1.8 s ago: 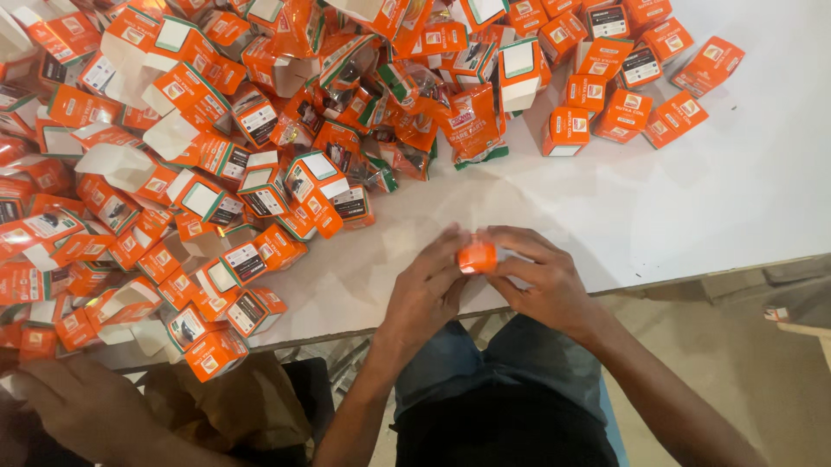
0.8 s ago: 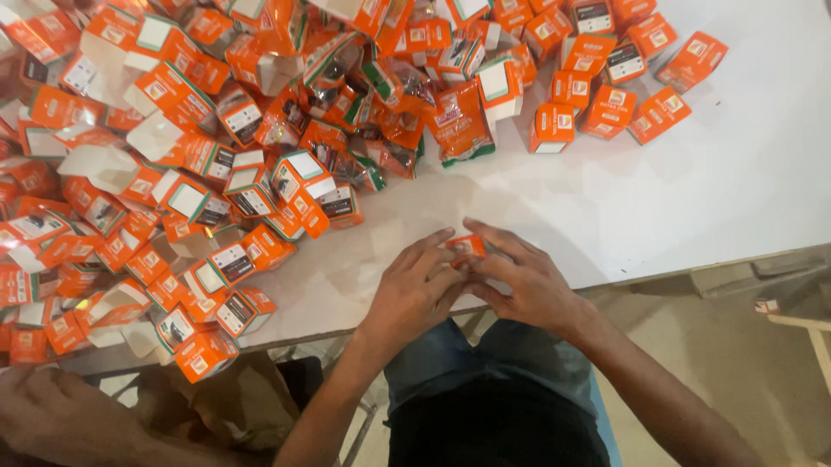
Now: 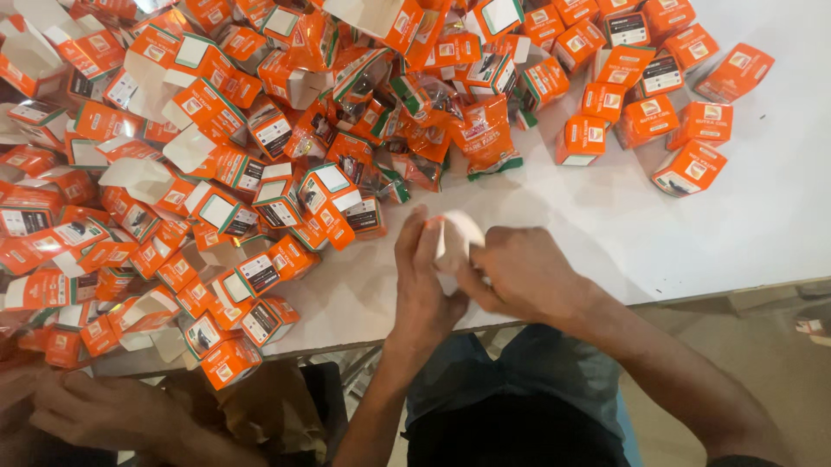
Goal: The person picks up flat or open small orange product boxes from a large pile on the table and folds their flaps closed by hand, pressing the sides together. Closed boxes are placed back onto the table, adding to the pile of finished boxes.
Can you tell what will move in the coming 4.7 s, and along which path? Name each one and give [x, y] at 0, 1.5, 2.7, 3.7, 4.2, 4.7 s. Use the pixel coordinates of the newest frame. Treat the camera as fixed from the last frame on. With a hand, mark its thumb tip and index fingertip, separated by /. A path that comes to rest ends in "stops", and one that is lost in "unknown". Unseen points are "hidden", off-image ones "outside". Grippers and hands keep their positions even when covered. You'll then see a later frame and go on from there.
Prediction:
small orange box: [452, 241] [488, 259] [491, 276] [484, 271] stops
orange plastic packet: [487, 134] [503, 256] [488, 281] hidden hidden hidden
left hand: [472, 277]/[431, 225] [501, 305]/[484, 257] [501, 304]/[484, 250] [478, 286]/[471, 272] [478, 287]/[478, 272] [473, 301]/[475, 283]
right hand: [465, 250]/[487, 246] [512, 294]/[495, 255] [501, 281]/[493, 273] [503, 287]/[504, 278] [493, 281]/[489, 267] [493, 292]/[483, 277]

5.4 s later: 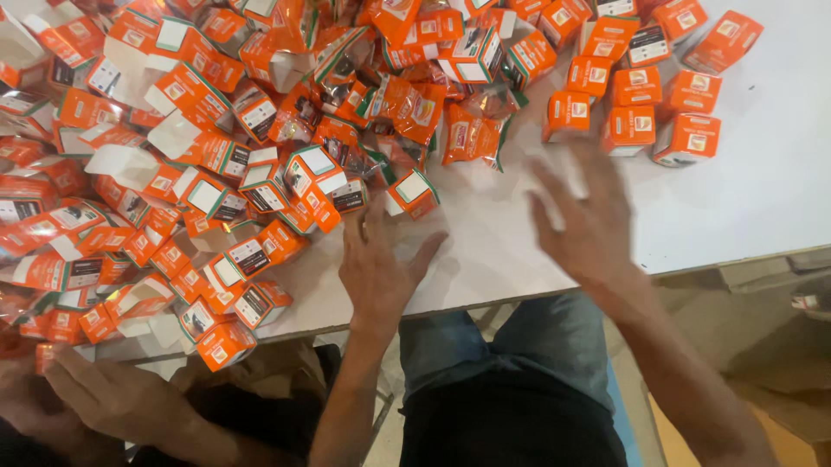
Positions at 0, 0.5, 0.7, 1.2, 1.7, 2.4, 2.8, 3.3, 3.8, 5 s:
small orange box: [412, 195] [449, 191] [445, 208] [490, 233] [497, 247] [481, 255] [478, 257] [479, 249] stops
orange plastic packet: [475, 136] [508, 193] [545, 206] [574, 196] [527, 245] [489, 248] [483, 253] [493, 247] hidden hidden
left hand: [437, 236]/[381, 196] [453, 204]/[407, 169] [441, 226]/[399, 191] [489, 255]/[485, 231] [510, 269]/[488, 186] [509, 279]/[494, 200] [515, 284]/[495, 203] [502, 273]/[470, 239] [487, 272]/[485, 252] [482, 277]/[482, 266]
right hand: [537, 196]/[532, 163] [491, 195]/[502, 185] [530, 188]/[530, 204] [567, 201]/[565, 176] [509, 252]/[509, 218] [508, 264]/[506, 251] [509, 265]/[493, 245] [508, 278]/[487, 248] [507, 274]/[498, 250] [503, 266]/[496, 257]

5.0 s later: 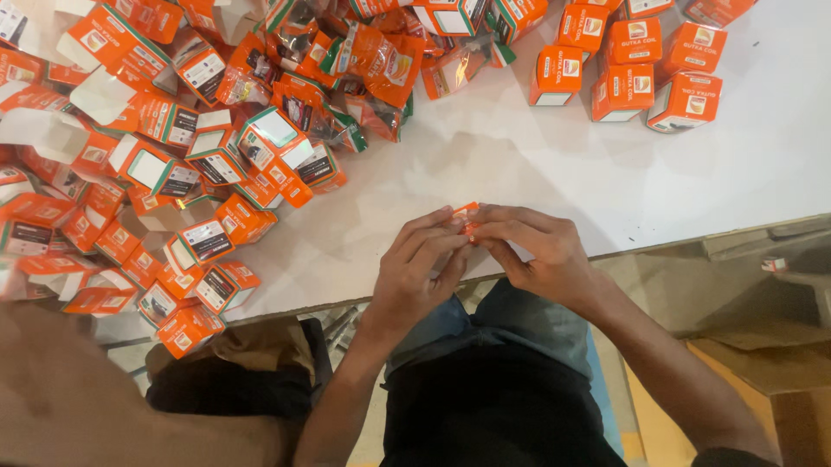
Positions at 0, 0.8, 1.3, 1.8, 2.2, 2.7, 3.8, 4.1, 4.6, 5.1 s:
small orange box: [684, 102] [684, 102] [684, 102] [718, 42] outside outside stops
small orange box: [623, 92] [623, 92] [623, 92] [657, 57] outside stops
small orange box: [466, 222] [467, 224] [479, 224] [599, 98] [601, 75] [604, 38] stops
small orange box: [451, 16] [451, 16] [451, 16] [451, 16] [451, 16] [455, 4] [480, 199] [483, 200] [466, 193] [474, 199]
orange plastic packet: [460, 69] [460, 69] [460, 69] [460, 69] [460, 69] hidden [489, 187] [484, 195] [479, 197] [475, 198]
small orange box: [556, 75] [556, 75] [556, 75] [609, 42] hidden hidden hidden hidden hidden hidden
small orange box: [634, 42] [634, 42] [634, 42] [654, 6] outside outside hidden hidden hidden hidden
small orange box: [693, 51] [693, 51] [693, 51] outside outside outside hidden hidden hidden hidden
small orange box: [718, 9] [718, 9] [718, 9] outside outside outside stops
small orange box: hidden [522, 105] [522, 105] [574, 58] outside stops
small orange box: hidden [472, 102] [472, 102] [520, 45] hidden hidden hidden hidden hidden hidden
small orange box: hidden hidden [447, 146] [495, 60] outside [557, 3] stops
left hand: [463, 250]/[463, 238] [466, 266]/[463, 252] [452, 252]/[456, 205] [604, 135]/[589, 33] [589, 88]/outside outside/[420, 13] [490, 216]/[470, 168] [491, 224]/[471, 175] [483, 219]/[465, 164] [466, 215]/[447, 183]
right hand: [485, 238]/[478, 229] [489, 251]/[478, 241] [487, 243]/[489, 229] [604, 129]/[682, 6] outside [452, 76]/[476, 0] [508, 207]/[516, 192] [501, 224]/[485, 194] [475, 204]/[467, 192] [480, 233]/[488, 169]

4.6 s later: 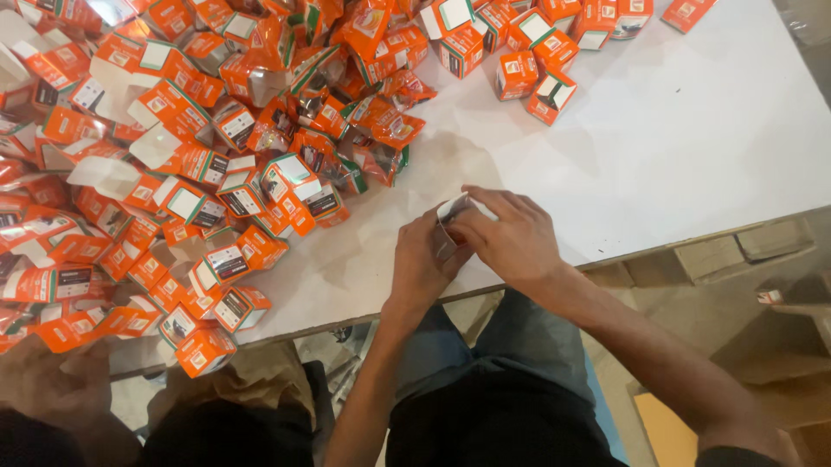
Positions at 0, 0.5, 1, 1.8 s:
left hand: [472, 248]/[453, 200] [458, 246]/[439, 217] [467, 247]/[457, 240] [455, 268]/[451, 253]
right hand: [464, 234]/[456, 225] [470, 260]/[473, 203] [478, 251]/[471, 236] [476, 256]/[462, 237]

